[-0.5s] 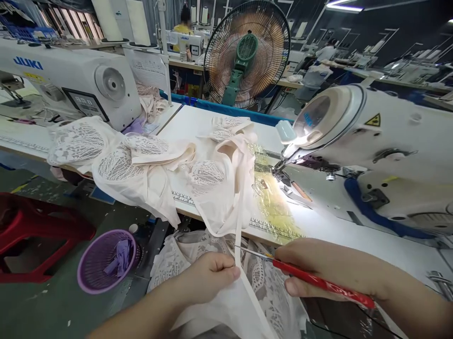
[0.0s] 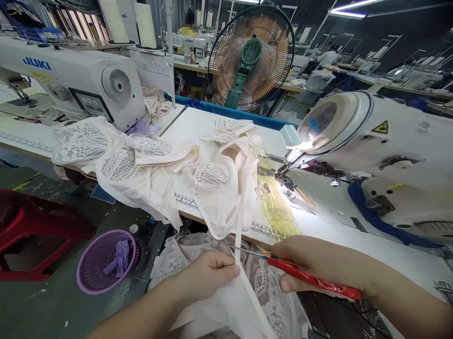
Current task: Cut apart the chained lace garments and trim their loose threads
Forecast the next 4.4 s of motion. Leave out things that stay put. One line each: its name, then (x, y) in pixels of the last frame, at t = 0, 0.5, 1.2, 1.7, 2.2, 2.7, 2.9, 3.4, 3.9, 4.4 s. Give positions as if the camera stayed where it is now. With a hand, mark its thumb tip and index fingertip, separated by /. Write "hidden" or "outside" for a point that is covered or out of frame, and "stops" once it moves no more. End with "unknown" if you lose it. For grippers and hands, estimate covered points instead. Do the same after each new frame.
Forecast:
red and orange scissors: (290, 269) (298, 283) outside outside outside outside outside outside outside (344, 337)
pale pink lace garment: (230, 311) (254, 313) outside outside outside outside outside (308, 338) outside outside
left hand: (244, 268)/(220, 278) (257, 286)/(249, 302) (308, 314)/(307, 275) (316, 319)/(311, 307) (342, 314)/(306, 299) (336, 310)/(316, 296) (329, 307)/(302, 297) (301, 285)/(277, 283) (340, 329)/outside (330, 299)/(318, 305)
right hand: (276, 288)/(295, 275) (297, 316)/(282, 286) (342, 332)/outside outside outside/(347, 323) (340, 322)/(331, 328) (336, 323)/(333, 328) (336, 316)/(330, 321) (337, 331)/outside (323, 320)/(326, 314)

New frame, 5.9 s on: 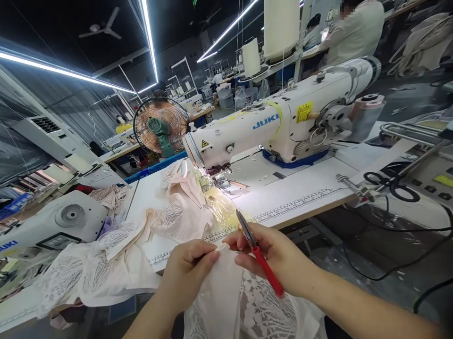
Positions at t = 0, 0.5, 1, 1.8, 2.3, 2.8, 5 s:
red and orange scissors: (257, 252) (250, 268) (252, 258) (294, 267) (297, 267) (290, 248) (232, 214)
pale pink lace garment: (234, 301) (225, 304) (226, 298) (249, 297) (250, 297) (254, 293) (241, 286)
left hand: (218, 252)/(223, 260) (207, 254)/(213, 259) (210, 250)/(213, 263) (233, 251)/(233, 267) (236, 249)/(236, 265) (236, 246)/(241, 244) (174, 209)/(183, 200)
right hand: (233, 260)/(239, 252) (226, 263)/(241, 264) (235, 266)/(237, 256) (290, 298)/(309, 274) (286, 284)/(305, 276) (261, 260)/(265, 250) (222, 220)/(233, 222)

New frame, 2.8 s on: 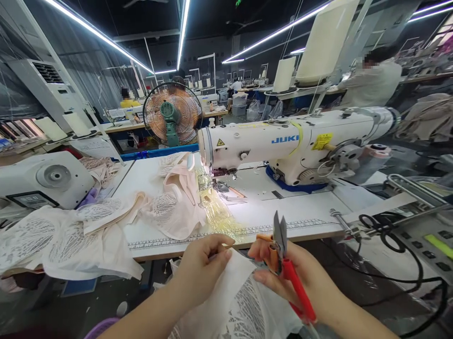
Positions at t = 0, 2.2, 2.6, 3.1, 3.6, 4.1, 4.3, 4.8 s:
red and orange scissors: (285, 266) (229, 218) (193, 197) (223, 235) (291, 318) (270, 309) (264, 297) (254, 275)
pale pink lace garment: (239, 301) (222, 290) hidden hidden hidden hidden hidden hidden
pale pink lace garment: (173, 207) (180, 211) (173, 213) (185, 251) (207, 320) outside outside outside
left hand: (231, 251)/(235, 250) (168, 197)/(179, 191) (158, 198)/(164, 200) unknown
right hand: (253, 271)/(258, 262) (217, 221)/(227, 226) (183, 201)/(189, 202) unknown

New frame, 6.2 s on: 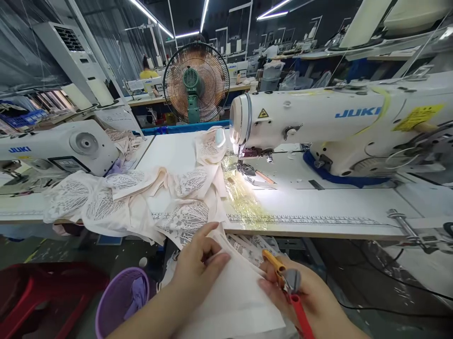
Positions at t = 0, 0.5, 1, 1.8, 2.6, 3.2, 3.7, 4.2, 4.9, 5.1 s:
red and orange scissors: (290, 292) (279, 295) (290, 295) (279, 289) (294, 290) (289, 277) (308, 292) (319, 287) (333, 305) (328, 302)
pale pink lace garment: (235, 301) (242, 330) (246, 330) (240, 313) (242, 305) (245, 314) (246, 318) (260, 315) (268, 308) (269, 308)
left hand: (223, 253)/(217, 225) (249, 278)/(237, 281) (256, 285)/(239, 284) (255, 271)/(247, 268) (221, 249)/(225, 233) (260, 272)/(247, 283) (260, 265)/(251, 277) (283, 272)/(263, 273) (273, 265)/(264, 269) (273, 263)/(264, 267)
right hand: (261, 279)/(273, 292) (254, 283)/(271, 295) (263, 288)/(287, 297) (265, 284)/(273, 285) (274, 281)/(279, 280) (261, 289)/(265, 273) (272, 305)/(275, 283) (293, 299)/(299, 291) outside/(338, 320) (321, 334)/(334, 319)

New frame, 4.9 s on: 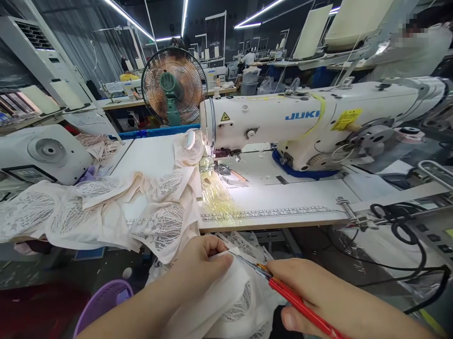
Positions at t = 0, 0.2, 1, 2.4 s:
red and orange scissors: (282, 287) (279, 285) (276, 275) (325, 261)
pale pink lace garment: (230, 299) (231, 299) (223, 298) (210, 297)
pale pink lace garment: (168, 215) (168, 215) (168, 215) (167, 199)
left hand: (233, 258)/(226, 263) (232, 256)/(225, 262) (229, 253)/(224, 260) (180, 216)/(183, 220)
right hand: (272, 319)/(287, 300) (271, 315)/(284, 300) (249, 280)/(253, 270) (302, 262)/(307, 255)

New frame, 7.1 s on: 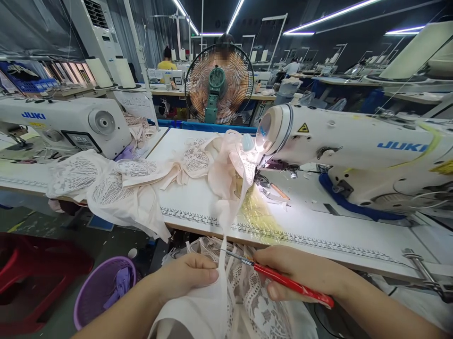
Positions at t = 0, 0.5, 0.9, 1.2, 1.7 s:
red and orange scissors: (276, 276) (282, 279) (285, 302) outside outside
pale pink lace garment: (202, 313) (207, 320) outside outside outside
right hand: (263, 294)/(276, 281) (264, 296)/(281, 283) outside/(273, 313) (251, 336)/(273, 333) outside

